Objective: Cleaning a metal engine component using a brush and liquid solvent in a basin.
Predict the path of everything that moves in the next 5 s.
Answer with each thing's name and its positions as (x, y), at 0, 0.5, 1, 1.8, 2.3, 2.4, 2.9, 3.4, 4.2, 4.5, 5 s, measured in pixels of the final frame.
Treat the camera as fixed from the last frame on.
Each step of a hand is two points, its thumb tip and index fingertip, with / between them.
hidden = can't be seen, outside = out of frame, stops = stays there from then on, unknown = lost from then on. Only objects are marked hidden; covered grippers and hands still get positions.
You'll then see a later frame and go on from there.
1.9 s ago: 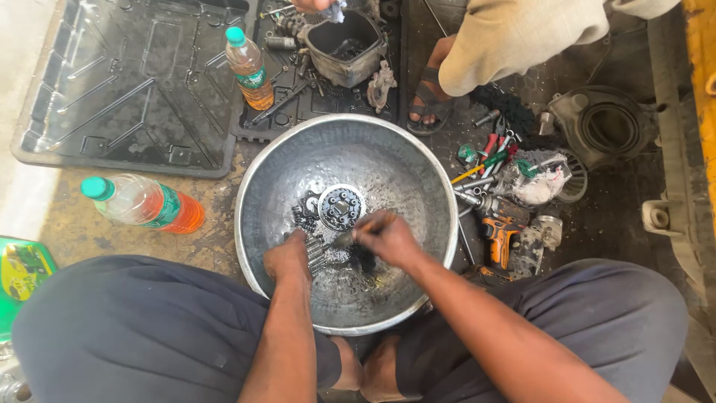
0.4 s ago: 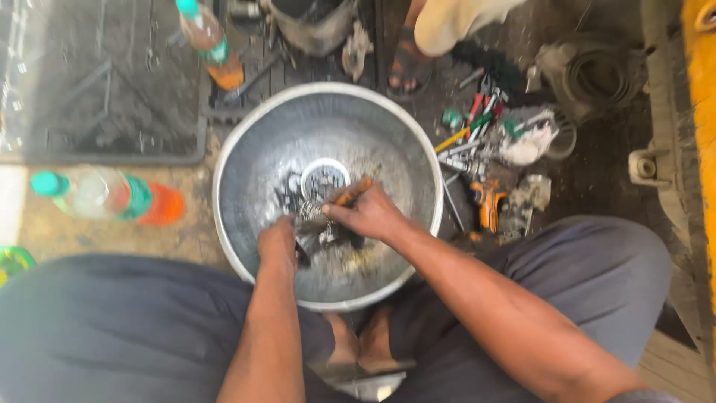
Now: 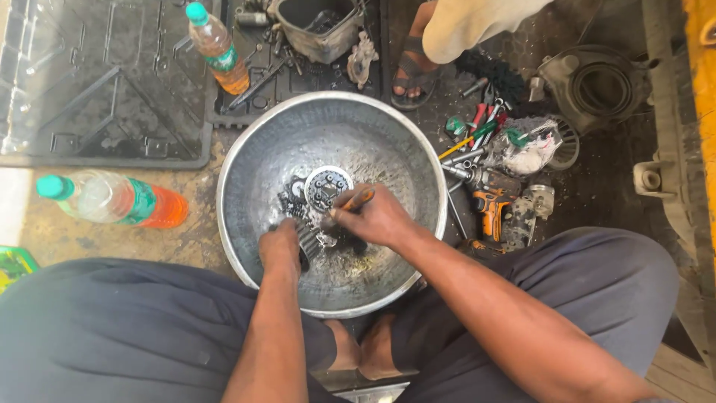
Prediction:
orange-handled brush: (346, 208) (336, 216) (339, 213) (348, 206) (338, 217) (340, 215) (336, 218) (336, 215) (341, 212) (351, 225) (364, 218)
left hand: (292, 218)/(291, 231) (294, 215)/(287, 228) (295, 214)/(290, 223) (303, 218)/(295, 227) (307, 224)/(299, 229) (305, 219)/(299, 225) (304, 220)/(297, 223) (305, 215)/(302, 218) (295, 216)/(295, 223) stops
right hand: (336, 216)/(338, 209) (328, 220)/(332, 216) (325, 219)/(327, 215) (336, 212)/(339, 206) (333, 220)/(335, 216) (330, 220)/(335, 216) (333, 217)/(339, 212) (322, 225)/(328, 220) (328, 220)/(331, 215) (343, 228)/(345, 217) (349, 223)/(356, 223)

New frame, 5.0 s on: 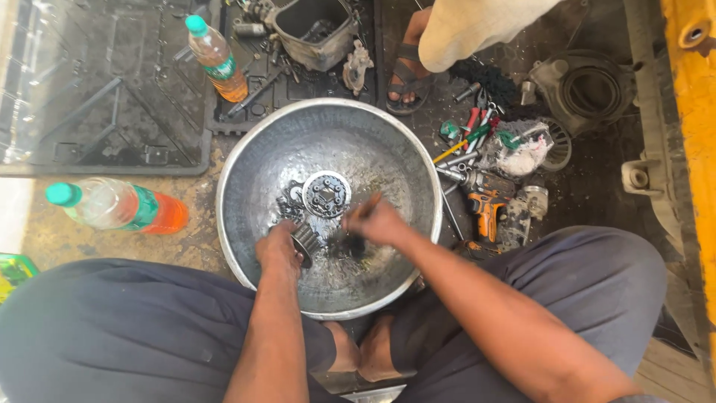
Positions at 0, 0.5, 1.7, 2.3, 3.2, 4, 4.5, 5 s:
splined metal clutch hub: (303, 241) (306, 243) (291, 228) (314, 208) (334, 206) (344, 200) (341, 196) (342, 203)
orange-handled brush: (359, 218) (341, 211) (347, 209) (381, 220) (359, 195) stops
plastic bottle of amber solvent: (219, 63) (219, 63) (219, 63) (219, 63) (142, 41) (232, 58) (371, 52) (540, 72)
left hand: (291, 222)/(291, 229) (290, 222)/(292, 228) (255, 223)/(271, 226) (314, 210)/(302, 197) (319, 194)/(316, 193) (342, 197)/(337, 192) (345, 182)/(346, 199) (331, 174)/(330, 192)
right hand: (345, 223)/(352, 223) (334, 217)/(334, 209) (336, 217)/(335, 211) (375, 223)/(380, 224) (212, 35)/outside (278, 60)/(294, 70) (366, 132)/(374, 103) (405, 152)/(412, 99)

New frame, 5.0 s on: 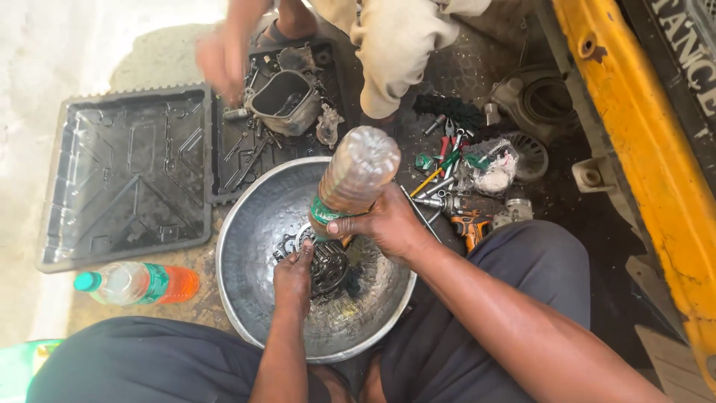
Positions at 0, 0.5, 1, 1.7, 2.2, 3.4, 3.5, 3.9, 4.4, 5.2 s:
splined metal clutch hub: (324, 266) (320, 266) (308, 265) (298, 258) stops
plastic bottle of amber solvent: (350, 185) (396, 183) (396, 185) (388, 189) (375, 190) (362, 210) (361, 210) (354, 214) (348, 216) (333, 224)
left hand: (308, 243)/(312, 258) (309, 256)/(308, 251) (298, 255)/(288, 253) (281, 250)/(286, 243) (272, 254)/(290, 244) (300, 255)/(282, 243) (298, 257)/(284, 242) (296, 253)/(295, 246) (294, 248)/(294, 245) (270, 251)/(294, 238)
right hand: (333, 229)/(335, 180) (340, 234)/(344, 183) (341, 234)/(345, 179) (335, 238)/(347, 180) (329, 233)/(344, 176) (332, 250)/(347, 183) (334, 249)/(344, 189) (330, 257)/(336, 200) (332, 254)/(340, 202) (330, 263)/(331, 211)

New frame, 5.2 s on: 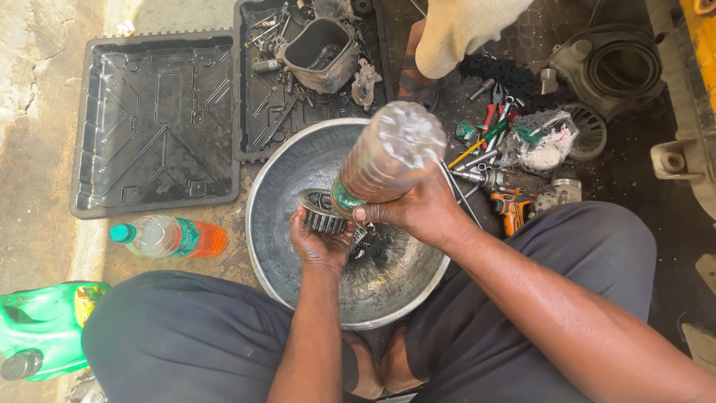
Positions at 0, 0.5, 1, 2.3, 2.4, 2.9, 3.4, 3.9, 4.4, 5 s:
splined metal clutch hub: (324, 213) (336, 211) (334, 227) (338, 212) (338, 212) (338, 216) (335, 217) (338, 222) (332, 214) (340, 218)
plastic bottle of amber solvent: (384, 161) (389, 140) (376, 151) (387, 145) (388, 142) (386, 147) (387, 150) (372, 156) (402, 144) (395, 140)
left hand: (296, 206)/(319, 196) (303, 202)/(335, 191) (310, 206)/(327, 194) (293, 196)/(332, 195) (288, 197)/(332, 194) (300, 192)/(324, 184) (297, 196)/(321, 187) (314, 194)/(325, 182) (318, 192)/(312, 190) (320, 192)/(323, 190)
right hand: (358, 218)/(364, 167) (358, 191)/(366, 144) (351, 200)/(363, 150) (354, 195)/(368, 145) (356, 191)/(370, 140) (357, 191)/(372, 140) (357, 198)/(367, 149) (351, 210)/(352, 163) (378, 188)/(386, 143) (365, 188)/(377, 140)

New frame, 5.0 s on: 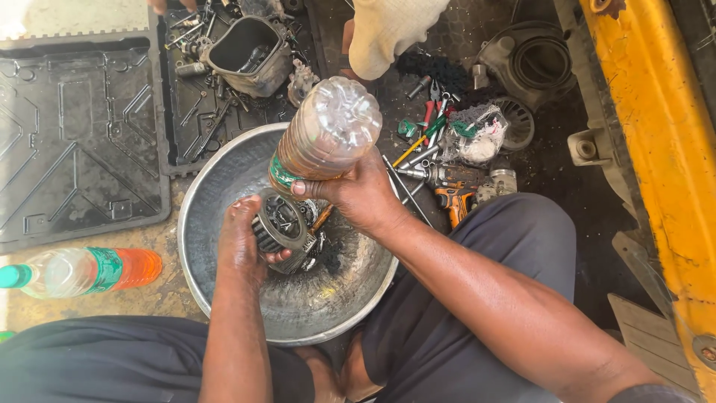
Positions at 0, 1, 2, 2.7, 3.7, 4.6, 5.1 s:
splined metal clutch hub: (279, 225) (276, 213) (284, 213) (275, 212) (266, 196) (271, 198) (270, 201)
plastic bottle of amber solvent: (323, 139) (328, 131) (350, 121) (324, 141) (340, 129) (372, 111) (367, 116)
left hand: (252, 198)/(257, 196) (256, 201)/(251, 186) (236, 207)/(269, 179) (230, 204)/(263, 178) (261, 199)/(237, 178) (287, 212)/(255, 175) (252, 198)/(237, 171)
right hand: (295, 192)/(304, 140) (299, 183)/(317, 122) (316, 170)/(331, 112) (299, 199)/(307, 135) (315, 177)/(321, 129) (347, 146)/(352, 108) (335, 159)/(352, 111)

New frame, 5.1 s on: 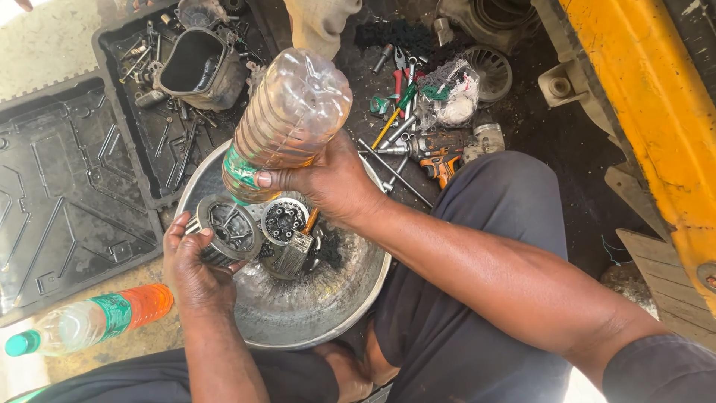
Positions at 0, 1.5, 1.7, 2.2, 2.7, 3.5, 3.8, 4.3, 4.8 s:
splined metal clutch hub: (227, 232) (217, 227) (216, 230) (220, 233) (210, 244) (212, 245) (212, 246) (202, 245) (217, 242)
plastic bottle of amber solvent: (285, 128) (269, 146) (273, 141) (249, 167) (242, 184) (245, 177) (248, 182) (250, 184) (278, 173)
left hand: (203, 236)/(186, 210) (222, 241)/(187, 206) (241, 246)/(201, 209) (232, 229)/(191, 218) (162, 240)/(200, 229) (178, 247)/(194, 233) (180, 244)/(205, 234) (164, 246)/(192, 235) (165, 252)/(203, 228)
right hand: (262, 182)/(270, 125) (252, 205)/(256, 144) (254, 197)/(261, 136) (237, 231)/(229, 176) (225, 244)/(223, 189) (234, 240)/(229, 191) (237, 243)/(231, 191) (241, 246)/(235, 199) (266, 236)/(264, 180)

